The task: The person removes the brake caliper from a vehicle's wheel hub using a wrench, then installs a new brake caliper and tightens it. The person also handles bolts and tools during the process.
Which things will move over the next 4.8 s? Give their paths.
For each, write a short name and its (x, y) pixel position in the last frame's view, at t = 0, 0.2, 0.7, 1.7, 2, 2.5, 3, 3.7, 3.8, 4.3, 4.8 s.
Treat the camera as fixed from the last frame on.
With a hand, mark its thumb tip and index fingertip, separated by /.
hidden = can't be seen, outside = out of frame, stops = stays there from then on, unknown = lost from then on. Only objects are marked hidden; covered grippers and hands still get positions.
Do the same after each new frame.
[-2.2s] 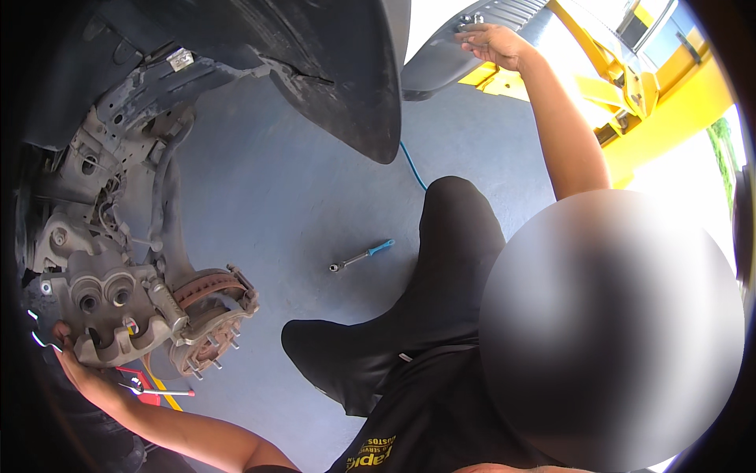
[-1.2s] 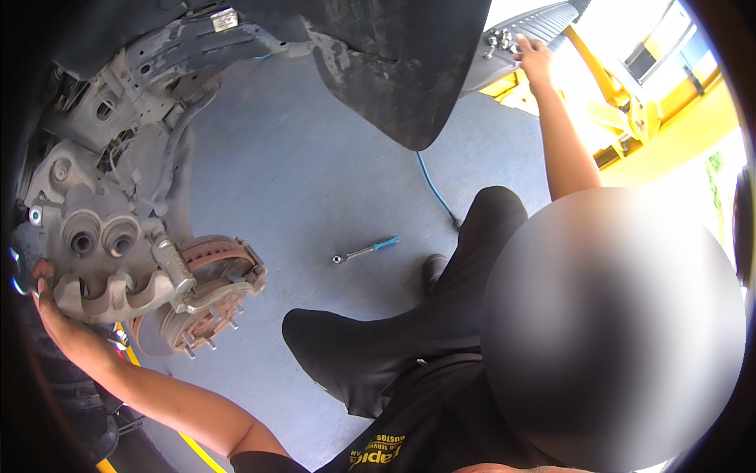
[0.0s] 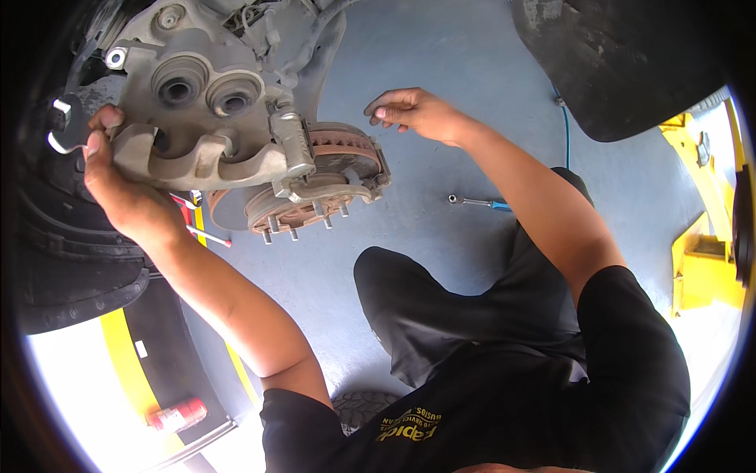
grey twin-piston brake caliper: (195, 116) (194, 119) (174, 144) (174, 139) (173, 140) (172, 142) (162, 160) (145, 190) (148, 190) (154, 181) (184, 139)
dark grey brake pad: (337, 128) (337, 128) (337, 128) (337, 128) (337, 128) (337, 128) (330, 140) (335, 139) (332, 128) (330, 144) (367, 82)
silver combination wrench: (76, 128) (73, 137) (49, 195) (53, 177) (51, 175) (49, 186) hidden hidden hidden hidden hidden
left hand: (92, 145)/(116, 110) (85, 155)/(110, 115) (63, 202)/(77, 155) (67, 190)/(85, 141) (66, 189)/(86, 140) (69, 192)/(75, 154) (84, 171)/(67, 166) (41, 224)/(50, 193) (40, 229)/(49, 197) (47, 229)/(53, 193) (56, 200)/(86, 146)
right hand: (377, 115)/(369, 118) (373, 137)/(361, 133) (380, 134)/(365, 137) (321, 120)/(311, 137) (315, 115)/(305, 138) (370, 134)/(342, 125) (371, 157)/(366, 154) (372, 137)/(358, 130) (372, 122)/(359, 117) (372, 150)/(355, 143) (385, 89)/(386, 85)

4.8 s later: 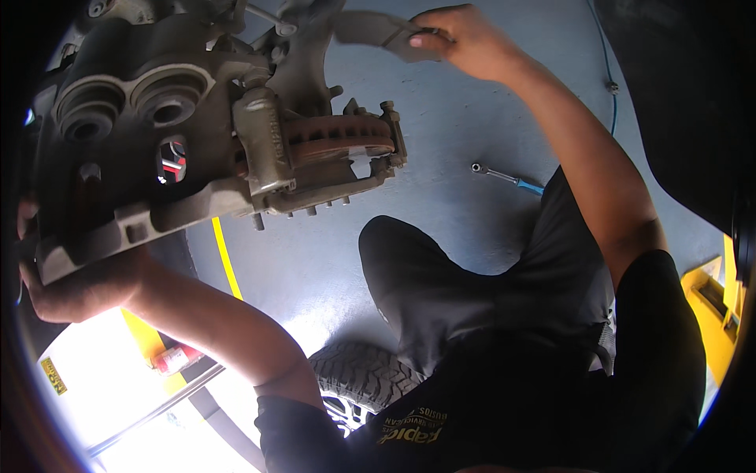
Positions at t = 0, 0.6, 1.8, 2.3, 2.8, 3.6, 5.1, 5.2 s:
grey twin-piston brake caliper: (132, 144) (153, 95) hidden (150, 113) (156, 113) (152, 103) (349, 79) (344, 82)
dark grey brake pad: (387, 33) (592, 176) hidden hidden hidden hidden hidden hidden
silver combination wrench: hidden hidden hidden hidden (40, 233) hidden (418, 82) (411, 85)
right hand: (413, 43)/(415, 35) (604, 184)/(601, 183) unknown

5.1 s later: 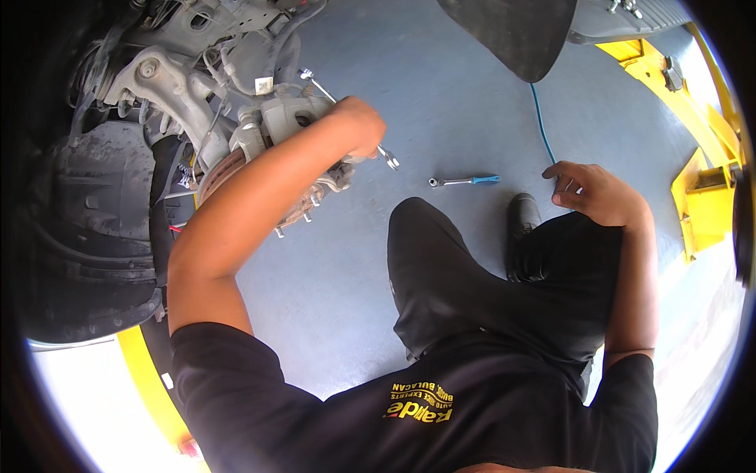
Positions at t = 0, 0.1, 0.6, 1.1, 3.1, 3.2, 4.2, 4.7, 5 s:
grey twin-piston brake caliper: (298, 118) (296, 122) (293, 131) (301, 139) stops
silver combination wrench: (345, 114) (342, 118) (347, 127) (445, 175) (487, 179) (488, 179) (523, 179) (530, 175) (537, 190)
blue-handled ratchet wrench: (464, 181) (464, 181) (464, 181) (464, 181) (490, 181) (490, 182) (530, 188) (535, 184) (544, 197)
left hand: (370, 155)/(360, 143) (365, 157)/(353, 147) (363, 153)/(359, 153) (461, 183)/(458, 180) (494, 178)/(496, 169) (495, 176)/(496, 168) (541, 167)/(542, 174) (547, 167)/(548, 172) (554, 171)/(554, 177)
right hand: (557, 197)/(553, 180) (550, 195)/(545, 178) (539, 187)/(534, 170) (567, 119)/(576, 132) (675, 117)/(672, 129) (675, 114)/(672, 127) (624, 143)/(628, 146) (653, 154)/(657, 167) (675, 192)/(674, 208)

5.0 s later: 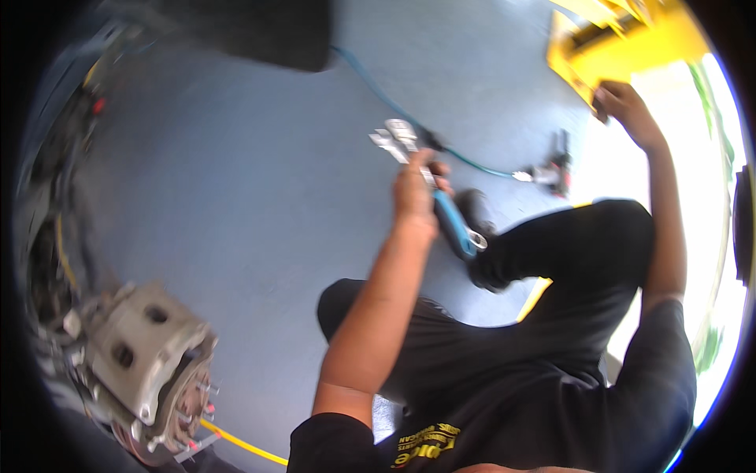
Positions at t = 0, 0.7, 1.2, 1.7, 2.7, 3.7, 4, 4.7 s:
silver combination wrench: (419, 183) (442, 176) (519, 215) (501, 271) (495, 432) outside outside outside
blue-handled ratchet wrench: (433, 189) (446, 182) (527, 220) (514, 265) (496, 426) outside outside outside
pneumatic impact wrench with blue hose: (552, 173) (552, 173) (548, 172) (550, 174) (514, 303) (345, 470) (319, 461) hidden
left hand: (429, 148)/(432, 154) (459, 153)/(452, 164) (548, 176)/(543, 210) (545, 217)/(551, 232) (451, 424)/(468, 429) outside outside outside
right hand: (596, 90)/(598, 107) (585, 149)/(587, 156) (543, 171)/(541, 168) (543, 187)/(536, 168) (481, 350)/(460, 315) outside outside outside

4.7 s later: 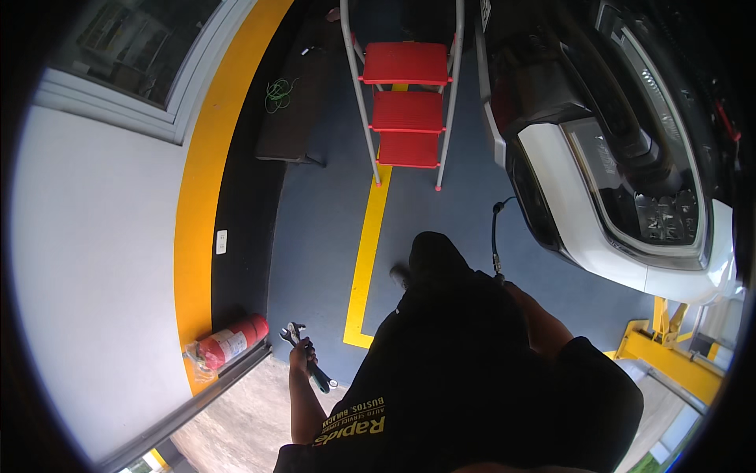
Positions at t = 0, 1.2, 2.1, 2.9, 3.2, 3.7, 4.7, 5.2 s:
silver combination wrench: (305, 357) (226, 121) (263, 86) (290, 59) (303, 26) (314, 7) outside outside
blue-handled ratchet wrench: (310, 358) (227, 124) (265, 87) (287, 60) (300, 28) (314, 6) outside outside
pneumatic impact wrench with blue hose: hidden (410, 171) (467, 37) outside outside (420, 11) hidden hidden
left hand: (306, 337)/(307, 345) (239, 110)/(233, 116) (279, 77)/(275, 81) (302, 60)/(297, 61) (316, 26)/(311, 26) (328, 8)/(324, 8) outside outside
right hand: (495, 290)/(497, 292) (408, 147)/(412, 156) (457, 26)/(470, 41) outside outside (403, 1)/(416, 15) (382, 3)/(387, 23) (374, 7)/(371, 25)

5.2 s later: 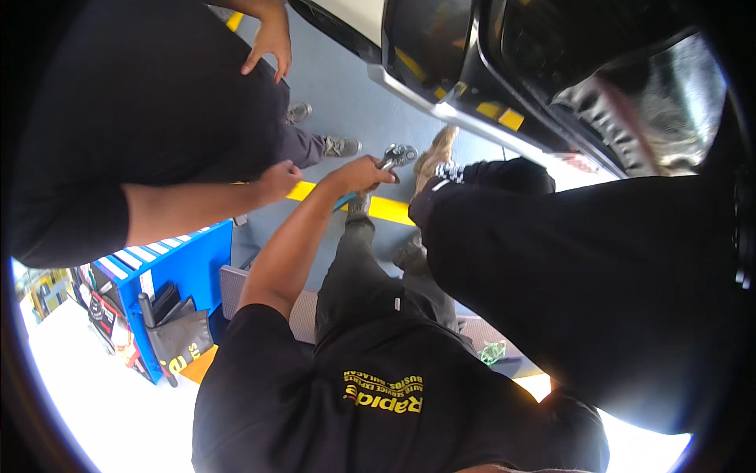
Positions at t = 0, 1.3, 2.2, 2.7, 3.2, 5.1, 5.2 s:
silver combination wrench: (373, 174) (290, 232) (278, 236) (310, 197) (311, 143) (303, 155) (306, 153)
blue-handled ratchet wrench: (367, 181) (292, 236) (282, 244) (313, 206) (319, 153) (303, 161) (305, 159)
pneumatic impact wrench with blue hose: hidden (396, 269) (389, 240) (396, 206) (397, 208) (355, 153) (357, 151)
left hand: (393, 180)/(391, 182) (307, 229)/(309, 235) (295, 235)/(298, 242) (325, 191)/(327, 198) (316, 126)/(317, 135) (315, 158)/(316, 163) (316, 157)/(317, 161)
right hand: (484, 299)/(498, 294) (393, 246)/(398, 257) (374, 228)/(389, 228) (377, 188)/(385, 197) (379, 184)/(385, 197) (380, 143)/(377, 164) (381, 141)/(379, 163)

